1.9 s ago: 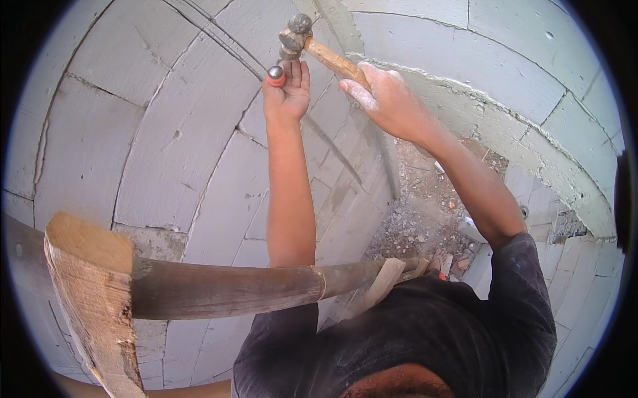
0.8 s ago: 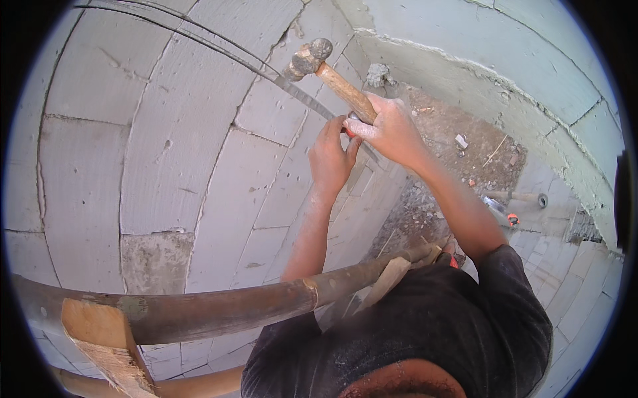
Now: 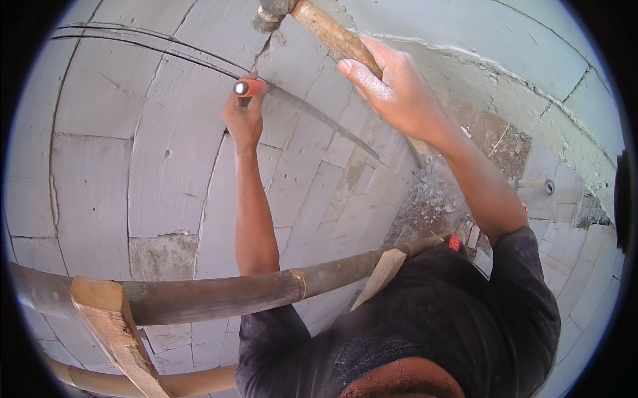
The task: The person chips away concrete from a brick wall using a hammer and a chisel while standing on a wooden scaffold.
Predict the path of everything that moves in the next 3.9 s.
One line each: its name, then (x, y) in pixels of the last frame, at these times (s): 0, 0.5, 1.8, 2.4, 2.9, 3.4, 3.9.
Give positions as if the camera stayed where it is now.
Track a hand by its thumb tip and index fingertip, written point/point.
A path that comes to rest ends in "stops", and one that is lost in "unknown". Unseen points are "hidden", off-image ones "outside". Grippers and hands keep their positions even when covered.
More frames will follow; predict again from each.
ball-peen hammer with wooden handle: (341, 41) (277, 64) (326, 20) (321, 27) (299, 17) (287, 49) (252, 34)
chisel with orange handle: (253, 88) (263, 76) (244, 78) (253, 75) (257, 70) (264, 69) (255, 82)
left hand: (266, 86)/(256, 75) (273, 81)/(262, 71) (260, 77)/(250, 73) (270, 77)/(255, 78) (272, 73)/(256, 77) (278, 77)/(262, 78) (269, 84)/(255, 84)
right hand: (342, 66)/(363, 70) (291, 78)/(301, 60) (313, 40)/(340, 41) (324, 50)/(351, 59) (280, 23)/(292, 17) (300, 62)/(315, 52) (264, 68)/(291, 61)

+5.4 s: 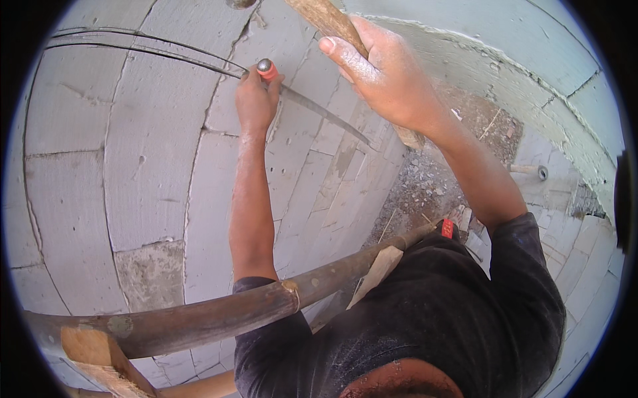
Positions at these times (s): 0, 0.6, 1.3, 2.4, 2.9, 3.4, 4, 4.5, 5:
ball-peen hammer with wooden handle: (334, 24) (312, 34) (334, 29) (432, 37) (452, 33) (387, 53) (357, 42) (431, 11) (425, 32)
chisel with orange handle: (269, 73) (263, 77) (273, 63) (309, 80) (276, 58) (267, 55) (267, 46) (219, 37) (280, 58)
left hand: (279, 78)/(265, 75) (274, 78)/(260, 76) (283, 67)/(270, 65) (315, 85)/(316, 71) (296, 48)/(287, 46) (283, 41)/(272, 45) (287, 37)/(274, 39) (228, 25)/(226, 36) (300, 46)/(286, 53)
right hand: (322, 46)/(349, 56) (311, 53)/(337, 52) (324, 58)/(341, 58) (418, 54)/(417, 68) (438, 70)/(428, 81) (368, 92)/(379, 94) (361, 72)/(371, 78) (394, 47)/(394, 57) (417, 59)/(414, 76)

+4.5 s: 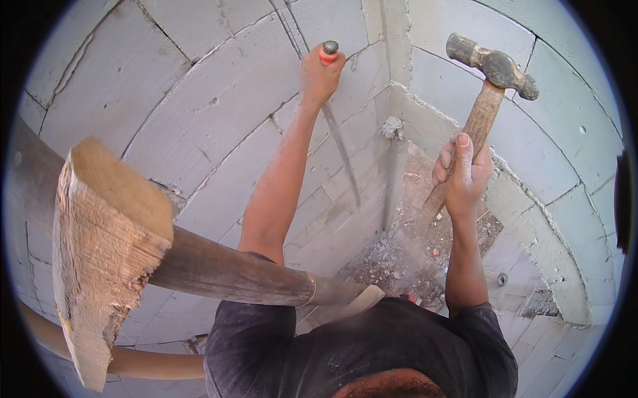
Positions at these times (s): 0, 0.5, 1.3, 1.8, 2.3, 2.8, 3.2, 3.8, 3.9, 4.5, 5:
ball-peen hammer with wooden handle: (480, 121) (467, 132) (395, 78) (366, 76) (381, 66) (484, 122) (493, 125) (462, 96) (427, 99) (478, 90) (438, 97)
chisel with orange handle: (327, 58) (362, 102) (314, 67) (314, 72) (324, 65) (378, 106) (356, 79) (362, 64) (352, 74) (305, 47) (302, 54)
left hand: (339, 54)/(332, 61) (379, 101)/(368, 101) (335, 61)/(323, 72) (333, 69)/(322, 76) (343, 69)/(331, 75) (398, 111)/(389, 107) (374, 79)/(362, 76) (378, 67)/(369, 63) (368, 79)/(357, 74) (336, 47)/(321, 57) (324, 49)/(315, 60)
right hand: (453, 134)/(447, 139) (455, 146)/(448, 156) (392, 103)/(402, 107) (373, 98)/(389, 98) (382, 93)/(393, 98) (470, 139)/(460, 145) (479, 141)/(465, 142) (444, 113)/(441, 124) (428, 121)/(432, 130) (466, 98)/(457, 108) (428, 109)/(425, 123)

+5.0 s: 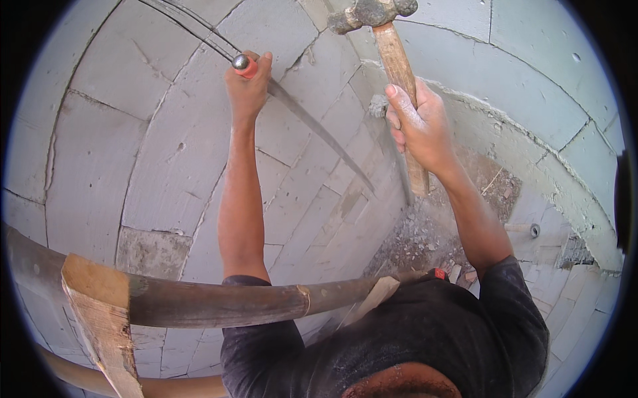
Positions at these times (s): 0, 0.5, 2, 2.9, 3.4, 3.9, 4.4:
ball-peen hammer with wooden handle: (397, 68) (394, 33) (376, 44) (430, 99) (472, 278) (457, 308) (488, 298)
chisel with orange handle: (249, 70) (267, 65) (253, 64) (250, 102) (274, 232) (311, 271) (334, 293)
left hand: (270, 56)/(265, 70) (287, 55)/(274, 70) (274, 53)/(264, 66) (253, 72)/(249, 92) (284, 202)/(272, 218) (342, 288)/(339, 282) (344, 300)/(338, 298)
right hand: (388, 86)/(392, 102) (362, 52)/(364, 64) (367, 64)/(389, 87) (423, 121)/(423, 126) (465, 283)/(465, 292) (453, 316)/(456, 322) (481, 294)/(483, 304)

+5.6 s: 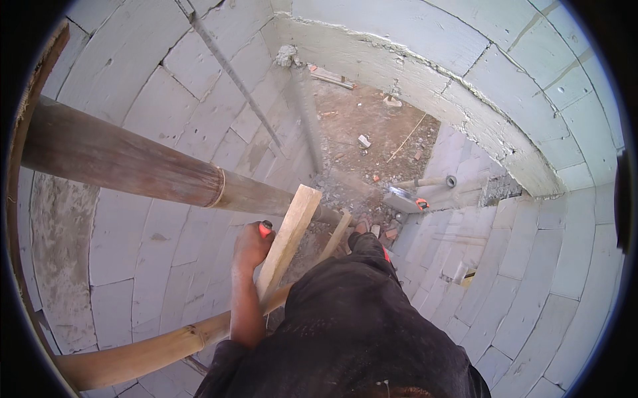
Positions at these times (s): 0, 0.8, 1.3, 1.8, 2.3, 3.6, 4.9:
ball-peen hammer with wooden handle: hidden (324, 2) (307, 97) (300, 47) (276, 58) (295, 107) (294, 84)
chisel with orange handle: (264, 230) (250, 262) (252, 281) (253, 278) hidden hidden hidden
left hand: (269, 234)/(265, 234) (255, 249)/(254, 263) (254, 263)/(249, 263) (256, 261)/(252, 258) (259, 247)/(257, 247) (319, 187)/(314, 191) (309, 201)/(302, 207)
right hand: (394, 298)/(399, 303) (313, 20)/(323, 23) (307, 106)/(316, 107) (303, 60)/(308, 57) (281, 65)/(288, 57) (305, 117)/(309, 115) (300, 98)/(303, 95)

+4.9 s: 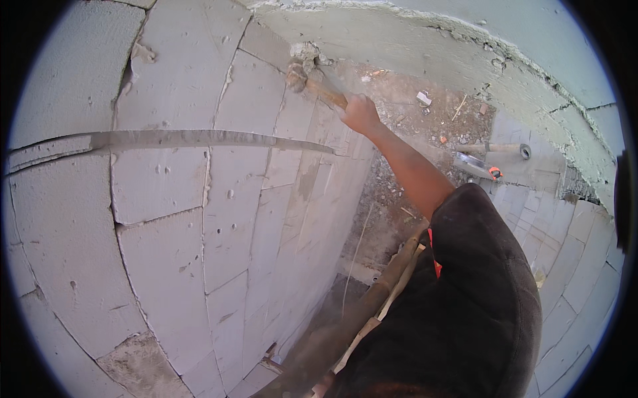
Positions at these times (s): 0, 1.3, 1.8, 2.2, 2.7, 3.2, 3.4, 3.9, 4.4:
ball-peen hammer with wooden handle: (326, 94) (471, 210) (468, 252) (474, 218) (496, 221) (508, 250) (502, 232) (427, 111) (280, 12)
chisel with orange handle: hidden (276, 191) (298, 316) outside (333, 117) (266, 51) (263, 58) (276, 61) (274, 37)
left hand: (376, 270)/(369, 274) (281, 194)/(278, 184) (308, 330)/(302, 322) outside (324, 104)/(341, 112) (266, 41)/(270, 44) (264, 50)/(267, 52) (281, 54)/(280, 57) (287, 35)/(274, 42)
right hand: (341, 114)/(344, 106) (472, 231)/(478, 230) (465, 269)/(468, 273) (476, 236)/(483, 240) (495, 238)/(498, 236) (501, 267)/(504, 268) (498, 251)/(501, 253) (438, 145)/(445, 137) (302, 35)/(317, 17)

